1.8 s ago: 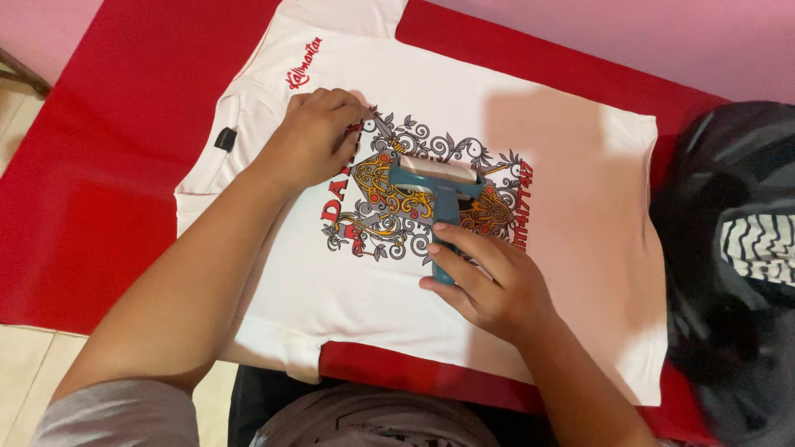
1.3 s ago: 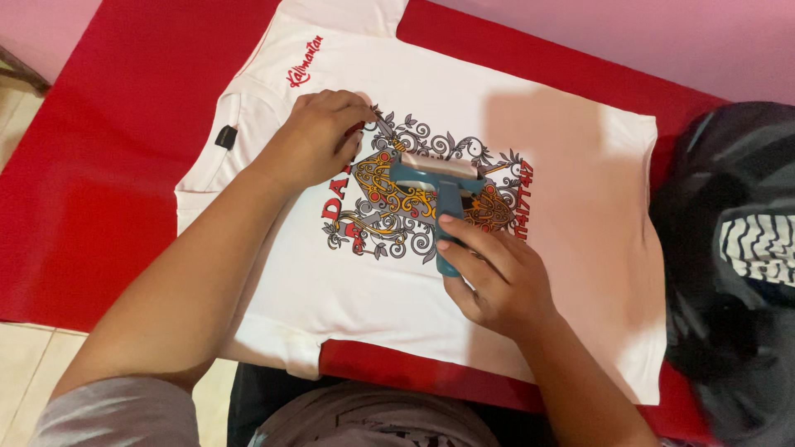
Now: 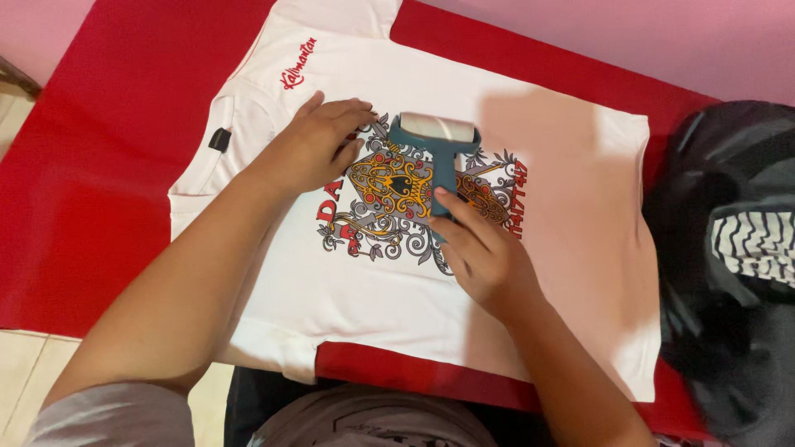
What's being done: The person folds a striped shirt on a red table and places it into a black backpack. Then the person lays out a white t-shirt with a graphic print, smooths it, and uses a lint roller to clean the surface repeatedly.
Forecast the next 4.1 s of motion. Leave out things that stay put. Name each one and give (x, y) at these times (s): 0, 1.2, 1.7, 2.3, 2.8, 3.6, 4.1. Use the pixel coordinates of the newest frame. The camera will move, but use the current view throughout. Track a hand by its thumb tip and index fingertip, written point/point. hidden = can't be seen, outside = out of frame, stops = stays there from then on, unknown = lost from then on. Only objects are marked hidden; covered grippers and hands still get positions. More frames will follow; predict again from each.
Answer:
teal lint roller: (442, 159) (445, 111) (451, 74) (477, 64) (476, 97) (473, 132) (467, 137)
left hand: (357, 145)/(373, 118) (356, 148)/(371, 128) (356, 150)/(370, 129) (356, 150)/(371, 131) (359, 151)/(373, 131) (358, 153)/(375, 133) (375, 168)/(385, 137)
right hand: (447, 242)/(435, 223) (462, 201)/(435, 169) (469, 160)/(444, 132) (482, 131)/(474, 114) (484, 178)/(466, 151) (458, 211)/(457, 183) (442, 210)/(453, 179)

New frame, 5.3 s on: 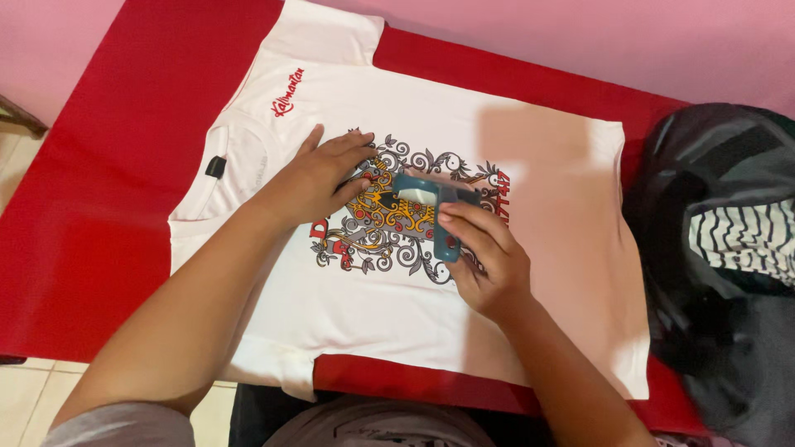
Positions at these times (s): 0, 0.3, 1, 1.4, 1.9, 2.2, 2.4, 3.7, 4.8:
teal lint roller: (446, 207) (442, 189) (437, 216) (437, 225) (435, 243) (436, 260) (439, 277) (459, 323) (460, 277)
right hand: (445, 243)/(445, 217) (438, 244)/(441, 210) (437, 259)/(434, 216) (437, 266)/(433, 226) (419, 278)/(437, 245) (422, 279)/(438, 252) (424, 289)/(436, 266) (458, 317)/(461, 301) (451, 285)/(460, 258)

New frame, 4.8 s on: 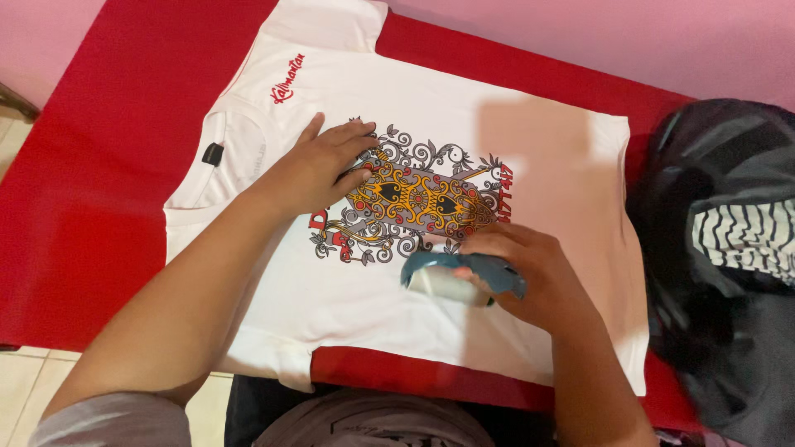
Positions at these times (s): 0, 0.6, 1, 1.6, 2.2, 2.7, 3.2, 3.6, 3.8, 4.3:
teal lint roller: (463, 269) (466, 266) (465, 246) (471, 261) (473, 228) (472, 239) (470, 188) (471, 180) (469, 209) (471, 173)
right hand: (454, 278)/(464, 251) (460, 282)/(453, 247) (459, 273)/(455, 240) (457, 273)/(458, 236) (459, 251)/(462, 217) (458, 255)/(475, 239) (477, 243)/(464, 211) (451, 250)/(465, 203) (454, 255)/(468, 212) (459, 235)/(473, 189)

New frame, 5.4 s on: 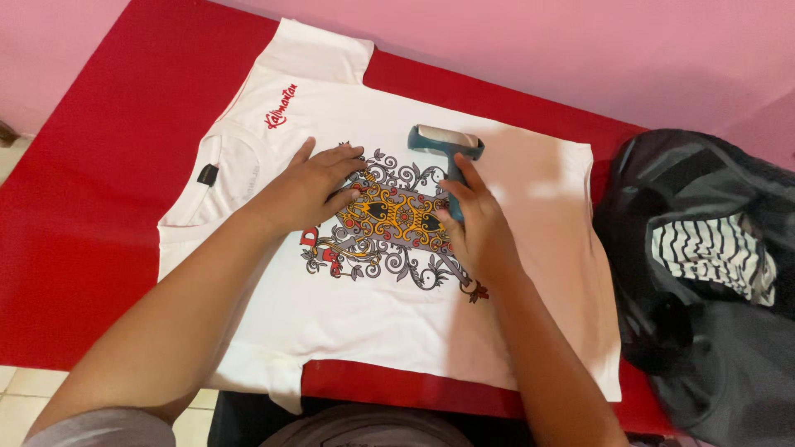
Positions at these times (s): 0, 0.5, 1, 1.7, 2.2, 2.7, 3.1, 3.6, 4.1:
teal lint roller: (452, 160) (456, 154) (457, 112) (470, 145) (467, 174) (458, 187) (460, 183) (459, 195) (458, 202)
left hand: (356, 195)/(363, 166) (329, 160)/(324, 131) (336, 167)/(338, 140) (348, 187)/(353, 160) (346, 192)/(349, 181) (355, 185)/(346, 177) (399, 185)/(405, 157) (403, 180)/(410, 156) (403, 180)/(411, 155)
right hand: (441, 213)/(446, 186) (441, 211)/(447, 184) (442, 158)/(446, 139) (457, 189)/(465, 165) (455, 218)/(464, 183) (432, 243)/(446, 199) (436, 243)/(449, 202) (436, 247)/(455, 203) (441, 245)/(454, 211)

